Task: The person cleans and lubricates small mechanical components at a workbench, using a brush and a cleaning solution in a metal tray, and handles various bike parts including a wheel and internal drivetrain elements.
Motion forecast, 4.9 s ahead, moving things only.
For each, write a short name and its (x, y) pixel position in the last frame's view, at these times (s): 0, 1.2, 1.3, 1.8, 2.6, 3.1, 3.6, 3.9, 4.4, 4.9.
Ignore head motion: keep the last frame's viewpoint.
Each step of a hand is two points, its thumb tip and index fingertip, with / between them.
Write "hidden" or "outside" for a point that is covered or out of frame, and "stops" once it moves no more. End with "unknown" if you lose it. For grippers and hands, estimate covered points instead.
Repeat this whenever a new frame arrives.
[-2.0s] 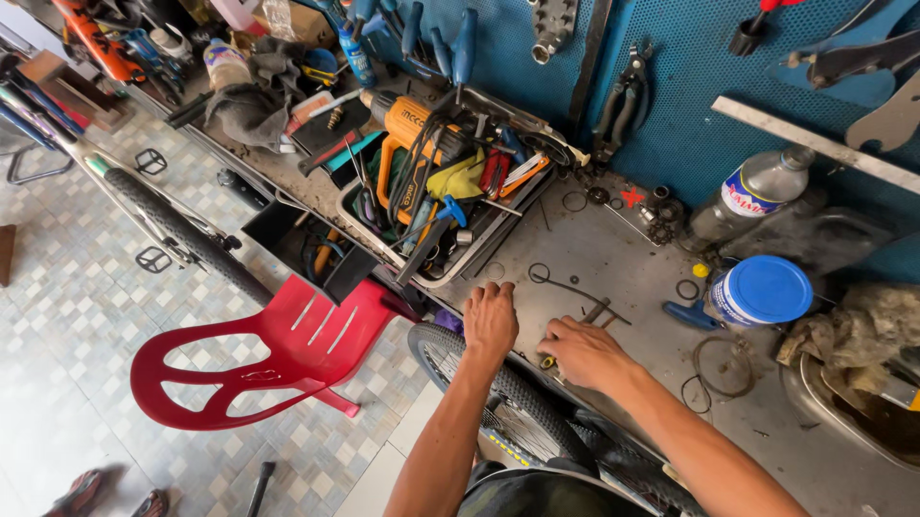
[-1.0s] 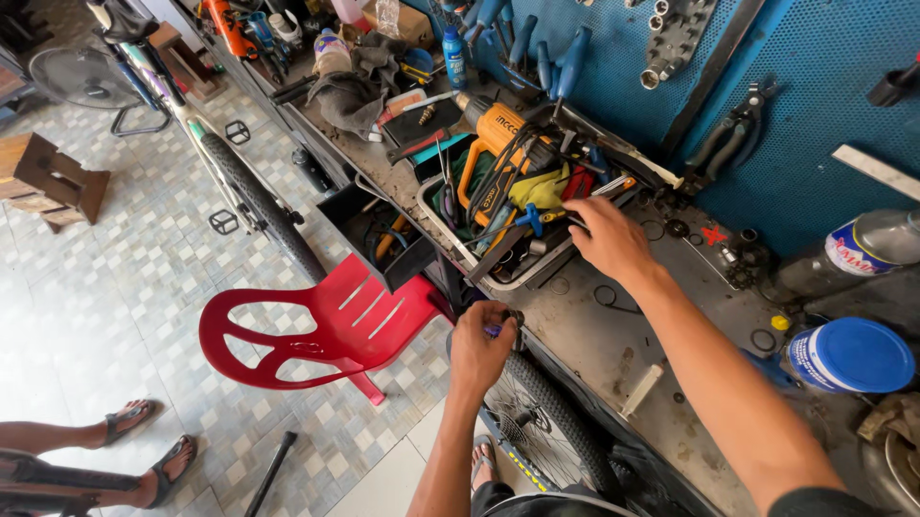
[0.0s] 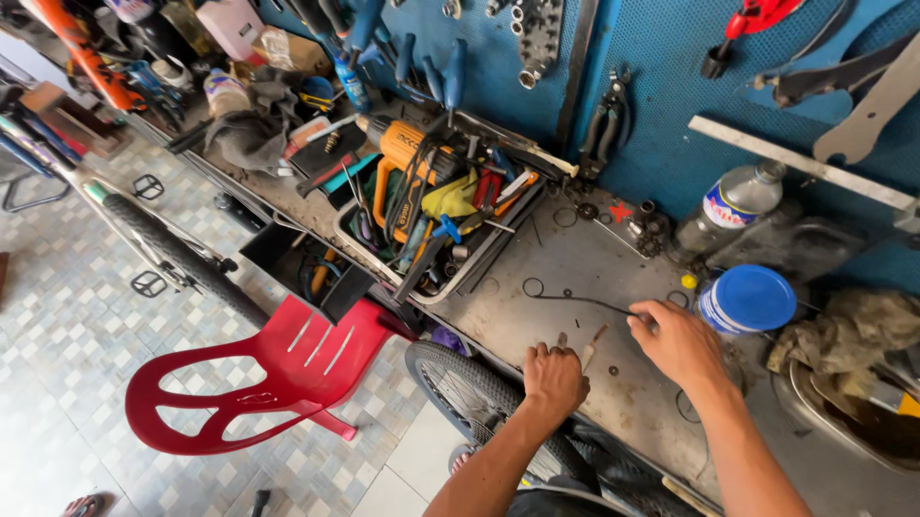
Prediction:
left hand: (585, 381)/(564, 369) (370, 314)/(368, 326) (364, 335)/(357, 340) (372, 368)/(332, 335) (365, 399)/(325, 353) (365, 411)/(345, 380) (368, 415)/(343, 382) (318, 410)/(291, 374) (199, 414)/(172, 366) (228, 357)/(225, 320)
right hand: (632, 323)/(635, 311) (497, 234)/(499, 215) (479, 229)/(481, 208) (487, 300)/(489, 279) (455, 205)/(446, 192) (442, 151)/(450, 149) (390, 353)/(376, 336) (347, 397)/(342, 379) (230, 384)/(230, 361) (280, 338)/(284, 316)

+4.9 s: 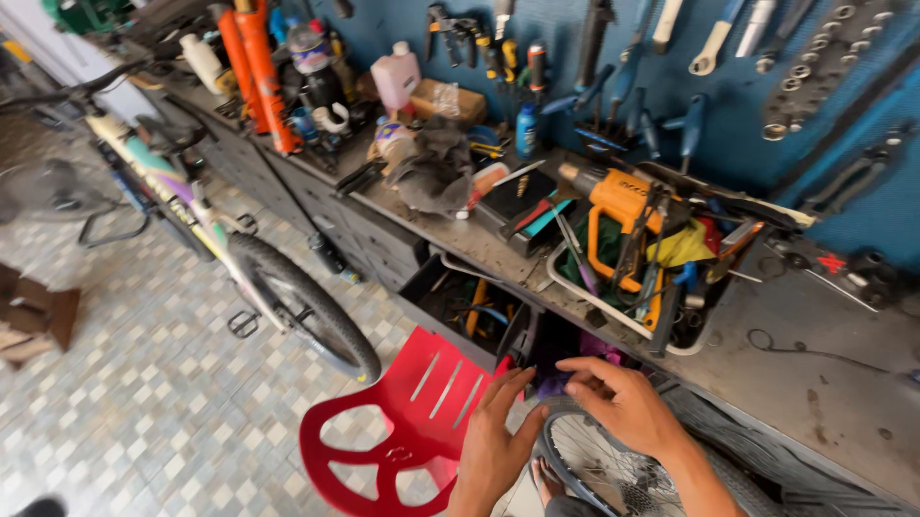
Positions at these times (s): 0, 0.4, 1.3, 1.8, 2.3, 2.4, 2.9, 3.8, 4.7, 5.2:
thin black O-ring: (759, 339) (759, 339) (759, 339) (759, 339) (759, 339) (759, 339) (759, 339) (729, 354) hidden hidden
thin dark metal ring: (772, 266) (772, 266) (788, 280) (824, 233) (800, 337) hidden hidden hidden hidden hidden
left hand: (548, 409)/(532, 368) (692, 291)/(696, 274) (698, 249)/(670, 265) (593, 296)/(585, 305) (681, 299)/(671, 304) (685, 301)/(675, 307) (677, 296)/(667, 304) (672, 285)/(663, 291) (604, 406)/(595, 409) outside
right hand: (574, 390)/(564, 364) (727, 328)/(721, 305) (779, 291)/(778, 286) (803, 236)/(814, 233) (781, 344)/(793, 332) (772, 355)/(785, 339) (756, 351)/(763, 333) (715, 367)/(727, 361) (757, 286)/(774, 266) (781, 444)/(781, 425)

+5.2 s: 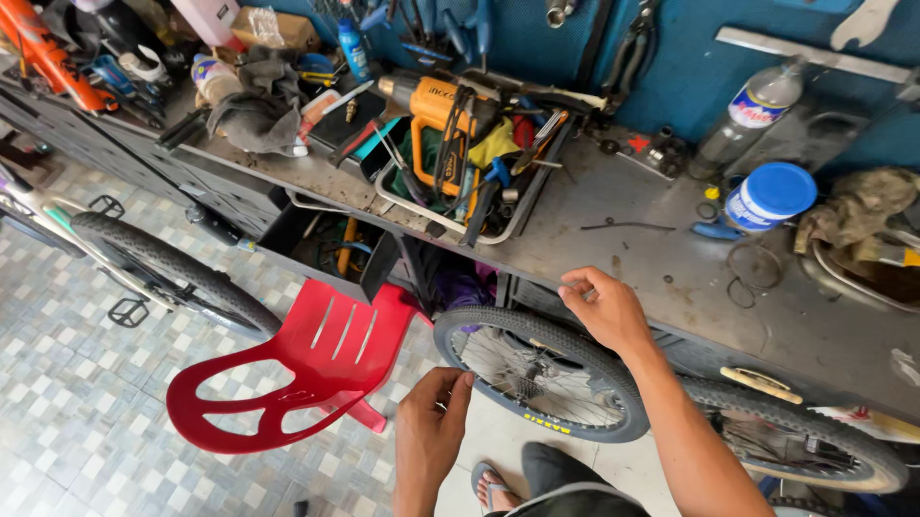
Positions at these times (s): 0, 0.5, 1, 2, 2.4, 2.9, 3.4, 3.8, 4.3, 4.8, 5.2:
short black cable piece: (628, 224) (615, 223) (646, 236) (694, 267) (724, 258) (651, 230) (588, 240) (599, 230) (688, 219) (732, 230) (707, 221)
blue T-handle hex key: (716, 231) (716, 231) (716, 231) (716, 231) (716, 231) (716, 231) (700, 218) (716, 214) outside outside outside
coiled thin cable: (755, 266) (755, 266) (755, 266) (755, 266) (761, 256) (728, 252) (599, 266) (618, 259) (705, 254) (740, 264) (718, 254)
left hand: (468, 376)/(463, 379) (610, 316)/(598, 318) (519, 234)/(510, 233) (679, 238)/(680, 250) (717, 278)/(697, 274) (659, 262)/(650, 257) (626, 256)/(627, 271) (633, 248)/(638, 262) (717, 248)/(717, 265) (760, 261)/(753, 279) (736, 251)/(733, 268)
right hand: (564, 291)/(568, 276) (653, 230)/(652, 219) (681, 265)/(685, 263) (704, 275)/(694, 278) (769, 283)/(767, 275) (739, 272)/(738, 264) (704, 231)/(703, 204) (728, 220)/(723, 201) outside outside outside

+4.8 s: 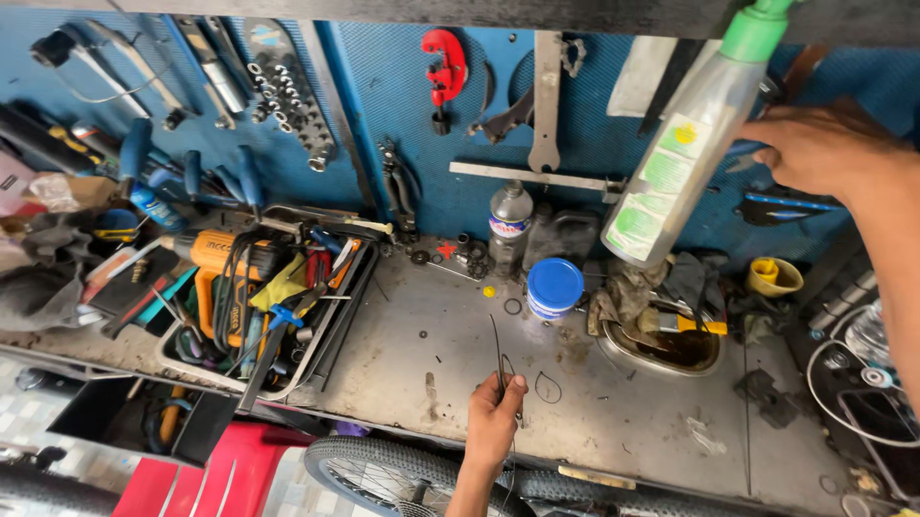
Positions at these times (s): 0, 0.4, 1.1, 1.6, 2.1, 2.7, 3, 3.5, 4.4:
short black cable piece: (497, 348) (472, 344) (415, 352) (325, 419) (298, 452) (260, 492) (255, 500) (260, 508) (291, 472)
coiled thin cable: (509, 381) (486, 375) (435, 378) hidden hidden hidden hidden hidden hidden
left hand: (521, 377)/(522, 394) (495, 373)/(500, 388) (441, 372)/(449, 388) (360, 431)/(369, 445) (334, 462)/(346, 476) (301, 496)/(315, 511) (294, 502)/(309, 515) (296, 510)/outside (330, 484)/(340, 499)
right hand: (766, 156)/(735, 133) (759, 135)/(731, 119) (591, 296)/(593, 282) (502, 319)/(511, 311) (421, 325)/(426, 319) (422, 326)/(428, 319) (395, 326)/(401, 318) (324, 323)/(322, 315) (315, 331)/(317, 322)

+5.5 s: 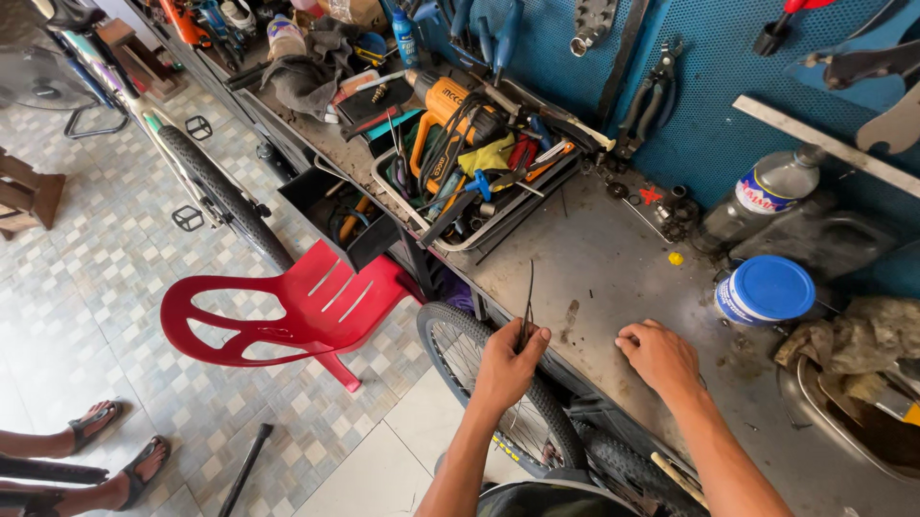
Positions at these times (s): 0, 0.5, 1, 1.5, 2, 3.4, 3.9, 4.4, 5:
short black cable piece: (529, 294) (490, 303) (511, 301) (456, 316) (488, 309) (533, 293) (516, 299) (427, 332) (420, 359)
left hand: (545, 329)/(535, 345) (512, 335)/(505, 352) (529, 335)/(522, 351) (482, 345)/(479, 363) (509, 345)/(503, 362) (547, 332)/(537, 347) (530, 336)/(519, 351) (451, 359)/(447, 376) (439, 380)/(435, 399)
right hand: (620, 342)/(624, 339) (618, 350)/(628, 328) (611, 348)/(620, 326) (544, 276)/(548, 264) (545, 282)/(553, 271) (658, 352)/(674, 331) (637, 345)/(647, 322) (469, 221)/(469, 195) (566, 229)/(577, 224)

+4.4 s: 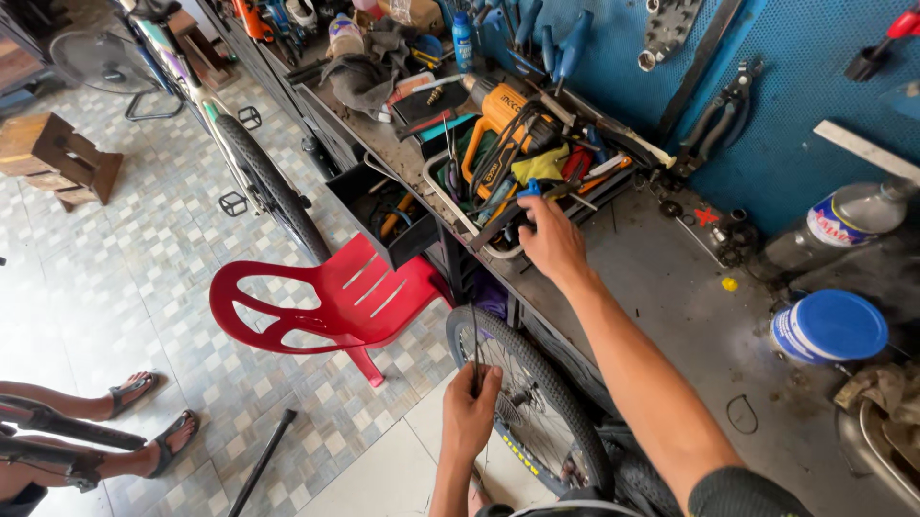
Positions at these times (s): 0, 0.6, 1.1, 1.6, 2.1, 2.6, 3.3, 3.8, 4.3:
short black cable piece: (476, 340) (467, 366) (484, 335) (483, 291) hidden hidden (478, 276) (442, 322) (416, 339)
coiled thin cable: hidden hidden hidden hidden hidden hidden (503, 315) (475, 348) (452, 357)
thin black wire strand: (614, 218) (620, 233) (613, 243) (617, 232) (611, 232) (589, 255) hidden hidden hidden
left hand: (498, 370)/(492, 386) (485, 389)/(479, 408) (499, 364)/(489, 382) (500, 320)/(503, 331) (493, 257)/(501, 262) (496, 255)/(502, 261) (496, 287)/(508, 290) (463, 338)/(477, 340) (439, 354)/(453, 352)
right hand: (524, 233)/(527, 207) (619, 247)/(630, 242) (578, 275)/(587, 272) (608, 263)/(617, 268) (597, 260)/(607, 266) (547, 291)/(559, 300) (597, 323)/(599, 309) (628, 258)/(611, 229) (594, 256)/(596, 258)

